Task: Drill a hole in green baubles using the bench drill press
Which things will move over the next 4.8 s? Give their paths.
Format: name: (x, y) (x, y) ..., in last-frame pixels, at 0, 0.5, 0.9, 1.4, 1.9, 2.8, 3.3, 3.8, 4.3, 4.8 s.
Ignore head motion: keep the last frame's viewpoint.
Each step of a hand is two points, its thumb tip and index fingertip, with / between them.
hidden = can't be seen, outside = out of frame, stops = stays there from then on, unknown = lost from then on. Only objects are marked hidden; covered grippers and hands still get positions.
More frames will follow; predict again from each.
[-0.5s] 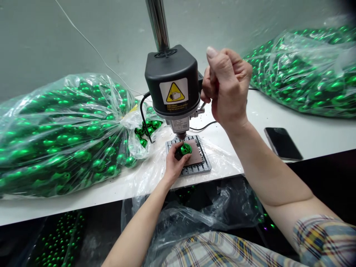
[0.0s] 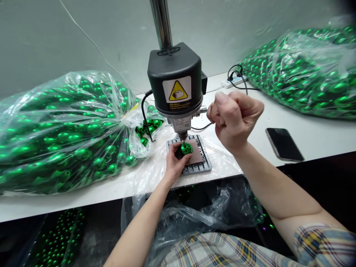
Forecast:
drill press feed lever: (207, 110) (207, 115) (207, 118) (205, 103) (204, 103) (208, 102) (209, 102) (210, 102) (210, 102) (208, 110)
shiny green bauble: (186, 150) (186, 150) (186, 150) (194, 194) hidden hidden hidden hidden hidden hidden
shiny green bauble: hidden hidden hidden hidden hidden (163, 151) (172, 148) (181, 147) (185, 149) (185, 150)
left hand: (192, 153)/(182, 144) (192, 153)/(183, 144) (192, 154)/(183, 144) (201, 201)/(193, 186) (145, 145)/(150, 142) (160, 146)/(161, 142) (177, 145)/(172, 142) (186, 147)/(181, 140) (192, 154)/(184, 142) (191, 154)/(184, 143)

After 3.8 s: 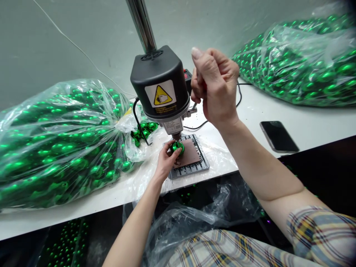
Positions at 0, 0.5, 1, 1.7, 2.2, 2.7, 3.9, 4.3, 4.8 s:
drill press feed lever: (195, 105) (195, 105) (195, 112) (194, 112) (192, 103) (190, 102) (194, 103) (193, 103) (192, 109)
shiny green bauble: (177, 149) (182, 150) (182, 151) (182, 151) (193, 210) hidden hidden hidden hidden
left hand: (182, 148)/(176, 142) (188, 154)/(180, 144) (188, 155)/(180, 144) (189, 154)/(179, 144) (191, 195)/(185, 183) (148, 138)/(152, 135) (181, 151)/(173, 143) (188, 154)/(181, 144) (188, 153)/(179, 145)
right hand: (196, 33)/(208, 82) (197, 35)/(208, 84) (200, 99)/(216, 124) (199, 83)/(212, 111) (186, 34)/(203, 76) (188, 23)/(204, 77) (182, 35)/(205, 74) (184, 37)/(205, 75) (190, 58)/(210, 94)

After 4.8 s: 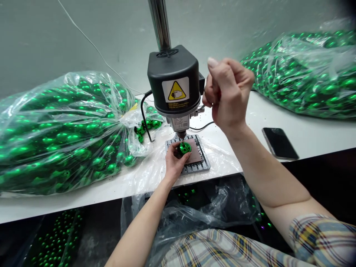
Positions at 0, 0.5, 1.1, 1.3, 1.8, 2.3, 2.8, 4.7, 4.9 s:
drill press feed lever: (204, 106) (205, 114) (205, 117) (204, 106) (202, 102) (203, 101) (205, 101) (205, 117) (203, 107)
shiny green bauble: hidden hidden hidden hidden hidden hidden (165, 152) (185, 150) (184, 151)
left hand: (190, 152)/(182, 144) (190, 152)/(182, 144) (190, 152)/(182, 143) (190, 155)/(180, 150) (143, 141)/(146, 137) unknown
right hand: (210, 56)/(221, 93) (212, 120)/(225, 136) (210, 128)/(222, 143) (217, 61)/(220, 101) (209, 36)/(217, 82) (210, 39)/(217, 80) (211, 38)/(217, 77) (210, 128)/(224, 142) (216, 65)/(220, 103)

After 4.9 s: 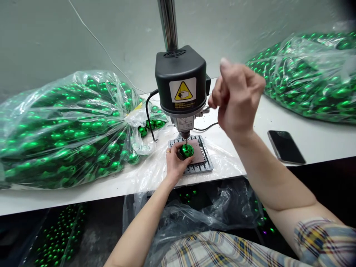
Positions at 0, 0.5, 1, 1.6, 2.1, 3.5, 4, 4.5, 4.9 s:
drill press feed lever: (209, 108) (208, 103) (207, 102) (211, 102) (213, 101) (211, 111) (211, 115) (211, 104) (209, 101)
shiny green bauble: hidden hidden (140, 133) (171, 151) (182, 149) (187, 149) (188, 150) (186, 150) (188, 203)
left hand: (191, 158)/(184, 147) (146, 137)/(150, 132) (146, 135)/(139, 128) (174, 149)/(169, 143) (187, 155)/(179, 143) (193, 155)/(186, 141) (193, 155)/(186, 141) (192, 153)/(184, 142) (168, 167)/(168, 162)
right hand: (224, 66)/(226, 105) (217, 49)/(226, 82) (215, 45)/(227, 81) (233, 27)/(227, 79) (236, 28)/(224, 78) (223, 96)/(232, 123) (215, 126)/(227, 141) (229, 48)/(224, 94) (211, 38)/(222, 78)

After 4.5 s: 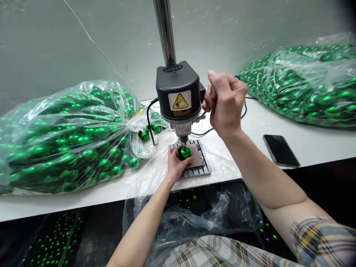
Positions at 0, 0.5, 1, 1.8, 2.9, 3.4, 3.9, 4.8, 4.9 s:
shiny green bauble: (185, 154) (187, 205) hidden hidden hidden hidden hidden hidden hidden
shiny green bauble: hidden hidden (144, 135) (178, 153) (185, 151) (186, 153) (186, 152) (185, 154) (182, 156)
left hand: (191, 157)/(184, 146) (168, 170)/(168, 166) (150, 137)/(148, 132) (183, 159)/(175, 148) (191, 157)/(184, 145) (192, 159)/(184, 146) (192, 159)/(185, 146) (191, 159)/(183, 148) (190, 164)/(183, 152)
right hand: (216, 68)/(216, 103) (203, 58)/(214, 89) (203, 61)/(214, 90) (212, 54)/(213, 86) (216, 66)/(220, 97) (216, 72)/(221, 104) (212, 105)/(223, 128) (214, 86)/(218, 114) (214, 66)/(216, 101)

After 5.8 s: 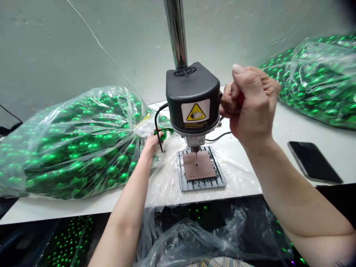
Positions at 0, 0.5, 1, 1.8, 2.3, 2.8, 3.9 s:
drill press feed lever: (222, 117) (224, 120) (227, 120) (227, 126) (226, 128) (226, 131) (221, 116)
shiny green bauble: (161, 135) (176, 165) (191, 160) (197, 161) (198, 161) (198, 162) hidden
left hand: (162, 131)/(157, 131) (171, 163)/(169, 157) (194, 161)/(183, 156) (203, 166)/(194, 155) (203, 166)/(194, 155) (203, 167)/(195, 156) (163, 130)/(163, 127)
right hand: (232, 62)/(240, 100) (258, 47)/(242, 97) (270, 44)/(242, 94) (245, 78)/(244, 118) (241, 120)/(252, 145) (232, 142)/(250, 158) (228, 64)/(240, 98)

